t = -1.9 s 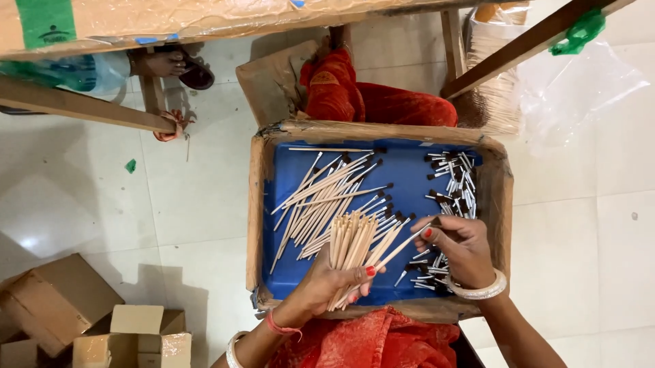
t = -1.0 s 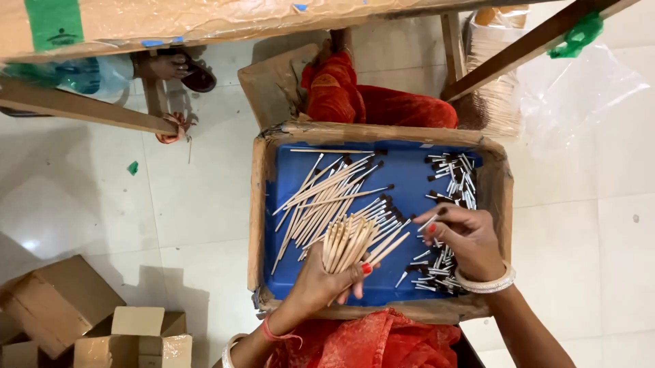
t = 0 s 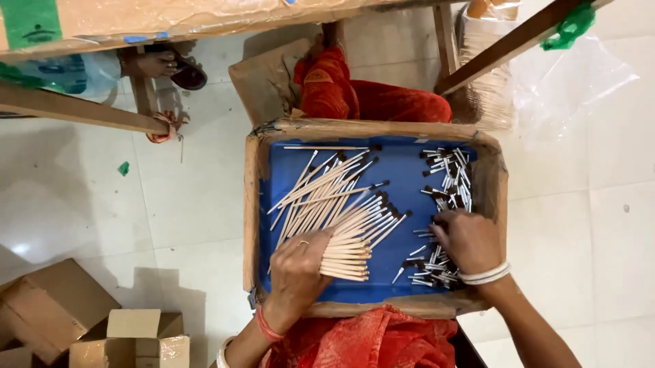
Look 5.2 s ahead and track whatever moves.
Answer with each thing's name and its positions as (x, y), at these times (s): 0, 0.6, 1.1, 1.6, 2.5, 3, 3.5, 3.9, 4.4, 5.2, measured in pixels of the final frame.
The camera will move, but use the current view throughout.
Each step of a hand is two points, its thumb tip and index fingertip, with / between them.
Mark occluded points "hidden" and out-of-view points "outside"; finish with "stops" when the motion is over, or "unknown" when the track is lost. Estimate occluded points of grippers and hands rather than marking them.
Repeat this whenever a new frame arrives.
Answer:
bundle of wooden sticks: (344, 258) (344, 251) (347, 248) (329, 245) (352, 257) (351, 254) (333, 253) (336, 251) (348, 255) (359, 259)
wooden brush handle: hidden (385, 254) (385, 232) (385, 232) (385, 232) (385, 232) (385, 232) (385, 232) (385, 232) hidden
black brush head with metal ferrule: hidden (425, 226) (400, 192) stops
left hand: (343, 253)/(331, 228) (371, 262)/(374, 267) (370, 264)/(374, 261) (335, 251)/(341, 236) (372, 271)/(372, 262) (372, 273)/(370, 266) (340, 255)/(333, 233) (360, 267)/(362, 263) (370, 271)/(373, 272) (375, 276)/(381, 266)
right hand: (433, 228)/(440, 217) (438, 217)/(436, 207) (421, 226)/(422, 214) (422, 236)/(423, 226) (435, 227)/(425, 222) (421, 227)/(414, 221) (426, 246)/(428, 241) (430, 238)/(426, 226) (421, 229)/(412, 224) (439, 224)/(436, 214)

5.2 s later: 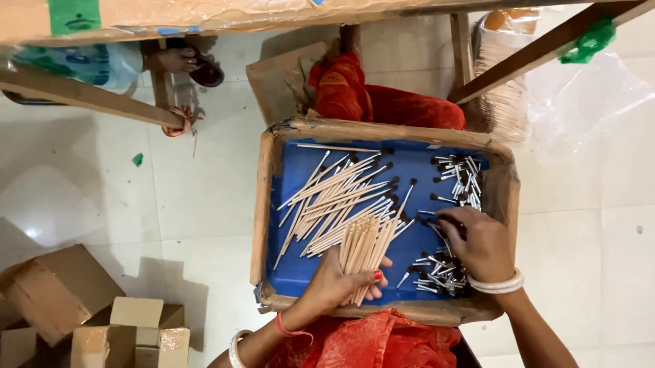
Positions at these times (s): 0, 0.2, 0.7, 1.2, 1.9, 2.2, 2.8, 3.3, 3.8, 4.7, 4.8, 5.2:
bundle of wooden sticks: (362, 256) (360, 255) (359, 255) (358, 253) (348, 248) (343, 243) (348, 246) (346, 244) (356, 255) (355, 258) (363, 259) (362, 257)
black brush head with metal ferrule: hidden (436, 225) (425, 235) hidden hidden hidden hidden hidden hidden hidden hidden hidden
black brush head with metal ferrule: hidden hidden hidden hidden (432, 230) (409, 241) (421, 231) hidden hidden hidden hidden hidden
left hand: (378, 273)/(384, 263) (377, 269)/(382, 262) (377, 273)/(375, 255) (346, 261)/(353, 232) (371, 264)/(372, 257) (369, 259)/(369, 250) (369, 264)/(370, 254) (345, 257)/(350, 223) (378, 265)/(381, 241) (357, 255)/(355, 224) (361, 256)/(363, 228) (378, 261)/(388, 254)
right hand: (444, 222)/(440, 213) (448, 226)/(447, 214) (433, 228)/(433, 222) (425, 215)/(428, 207) (434, 229)/(424, 228) (414, 236)/(408, 232) (421, 230)/(413, 228) (431, 226)/(430, 215) (446, 228)/(442, 219) (438, 241)/(454, 228) (436, 240)/(453, 226) (451, 236)/(454, 225)

